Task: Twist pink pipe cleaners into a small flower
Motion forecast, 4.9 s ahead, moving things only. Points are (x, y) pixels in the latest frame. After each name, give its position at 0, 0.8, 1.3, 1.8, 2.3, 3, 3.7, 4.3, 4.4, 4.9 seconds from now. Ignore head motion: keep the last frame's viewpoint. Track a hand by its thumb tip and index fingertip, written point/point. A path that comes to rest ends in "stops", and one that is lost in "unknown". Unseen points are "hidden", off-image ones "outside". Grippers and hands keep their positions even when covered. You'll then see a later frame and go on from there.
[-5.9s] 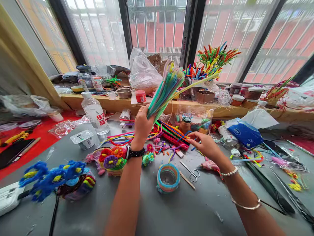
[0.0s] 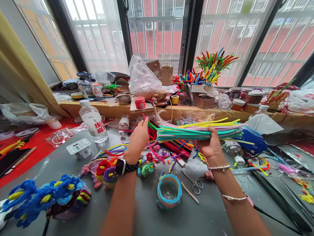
bundle of pastel pipe cleaners: (199, 132) (202, 132) (202, 132) (207, 139) (207, 142) (207, 139) (206, 135) (205, 135) (205, 135) (201, 130)
hot pink pipe cleaner: (149, 144) (144, 133) stops
light pink pipe cleaner: hidden hidden hidden hidden hidden (191, 133) (168, 124) (172, 115) (172, 120) (68, 104)
left hand: (145, 129)/(149, 118) (161, 128)/(163, 129) (171, 125)/(172, 128) (187, 146)/(191, 134) (186, 137)/(181, 130) (184, 140)/(182, 143) (142, 116)/(145, 123) (175, 124)/(175, 115) (177, 123)/(177, 120) (39, 115)/(51, 114)
right hand: (207, 127)/(206, 123) (211, 131)/(210, 123) (217, 130)/(214, 125) (222, 131)/(218, 124) (224, 132)/(220, 125) (222, 132)/(218, 125) (224, 131)/(221, 125) (222, 131)/(219, 127) (220, 131)/(218, 127) (206, 130)/(207, 128)

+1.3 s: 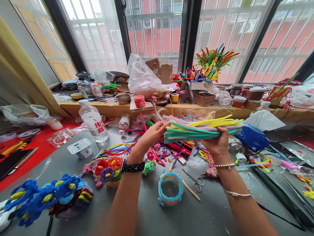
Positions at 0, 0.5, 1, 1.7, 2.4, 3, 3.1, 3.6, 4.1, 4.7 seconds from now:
bundle of pastel pipe cleaners: (202, 130) (207, 136) (207, 140) (208, 136) (206, 132) (205, 132) (205, 132) (201, 128) (164, 130) (153, 139)
light pink pipe cleaner: hidden hidden hidden (191, 131) (167, 122) (172, 113) (172, 118) (65, 102) (106, 97) (132, 102)
left hand: (171, 123)/(171, 126) (187, 143)/(191, 132) (186, 134)/(180, 128) (184, 138)/(182, 140) (141, 114)/(144, 121) (174, 121)/(175, 112) (176, 120)/(176, 117) (35, 115)/(47, 113) (76, 112)/(86, 104) (116, 106)/(123, 105)
right hand: (217, 128)/(214, 122) (223, 128)/(218, 122) (225, 130)/(220, 122) (223, 130)/(219, 122) (224, 128)/(222, 122) (222, 128)/(220, 125) (221, 128)/(218, 124) (206, 127)/(207, 125) (172, 129)/(172, 127) (170, 140)/(165, 141)

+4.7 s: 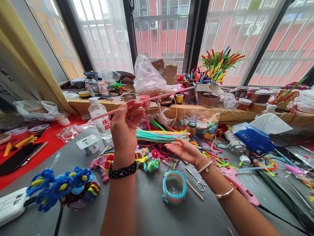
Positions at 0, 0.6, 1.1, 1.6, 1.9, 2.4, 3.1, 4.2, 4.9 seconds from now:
light pink pipe cleaner: (142, 101) (201, 149) (183, 150) (154, 147) (149, 144) (174, 140) (186, 131) (212, 135) (131, 143)
left hand: (127, 104)/(134, 103) (181, 146)/(180, 147) (180, 150)/(180, 148) (189, 158)/(189, 157) (192, 160)/(192, 161) (190, 159)/(194, 173) (195, 168)/(205, 193) (196, 172)/(189, 188) (198, 169)/(206, 190)
right hand: (174, 139)/(169, 140) (208, 147)/(202, 146) (209, 156)/(202, 153) (200, 161)/(197, 159) (197, 163)/(193, 161) (198, 165)/(195, 170) (192, 168)/(191, 171) (194, 169)/(188, 165) (198, 164)/(199, 157)

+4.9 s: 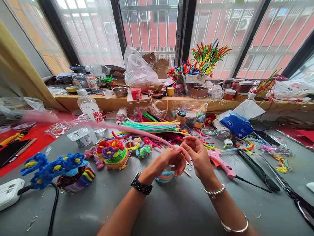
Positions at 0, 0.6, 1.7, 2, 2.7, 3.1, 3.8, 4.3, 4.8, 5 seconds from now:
light pink pipe cleaner: (120, 128) (144, 129) (186, 133) (185, 126) (195, 127) (203, 126) (181, 125) (171, 118) (175, 123) (174, 116)
left hand: (182, 147)/(189, 163) (181, 147)/(189, 163) (182, 171)/(164, 178) (179, 167)/(163, 172) (180, 148)/(188, 154) (185, 148)/(183, 147) (179, 142)/(179, 143) stops
right hand: (183, 144)/(185, 139) (183, 144)/(181, 147) (181, 159)/(178, 165) (179, 157)/(177, 162) (190, 144)/(186, 147) (188, 142)/(185, 143) (183, 144)/(182, 145) stops

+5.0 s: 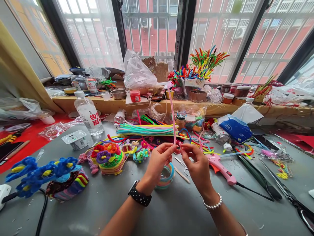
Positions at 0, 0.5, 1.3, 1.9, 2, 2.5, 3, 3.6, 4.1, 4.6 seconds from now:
light pink pipe cleaner: (173, 119) (166, 118) (198, 115) (174, 122) (172, 120) (169, 117) (169, 123) (152, 128) (162, 121) (159, 120)
left hand: (177, 145)/(177, 148) (176, 147)/(175, 142) (177, 146)/(180, 145) (175, 145)/(178, 144) (176, 146)/(179, 146) (178, 148)/(182, 147) (180, 149)/(184, 148) (176, 144)/(179, 147) (175, 143)/(178, 146) (177, 147)/(179, 149)
right hand: (181, 150)/(180, 147) (181, 152)/(180, 148) (179, 152)/(178, 149) (180, 150)/(177, 152) (182, 149)/(178, 151) (187, 150)/(180, 149) (189, 148)/(183, 151) (183, 150)/(182, 153) (178, 152)/(177, 149) (176, 156)/(173, 153)

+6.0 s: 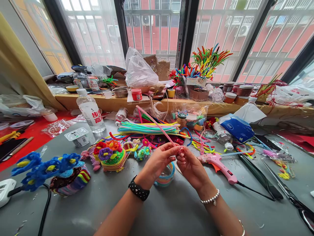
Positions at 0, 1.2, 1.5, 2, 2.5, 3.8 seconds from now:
light pink pipe cleaner: (158, 126) (192, 112) (199, 117) (199, 124) (198, 141) (207, 143)
left hand: (180, 148)/(179, 148) (179, 148)/(180, 143) (179, 148)/(182, 143) (180, 150)/(183, 147) (185, 150)/(182, 148) (178, 155)/(185, 145)

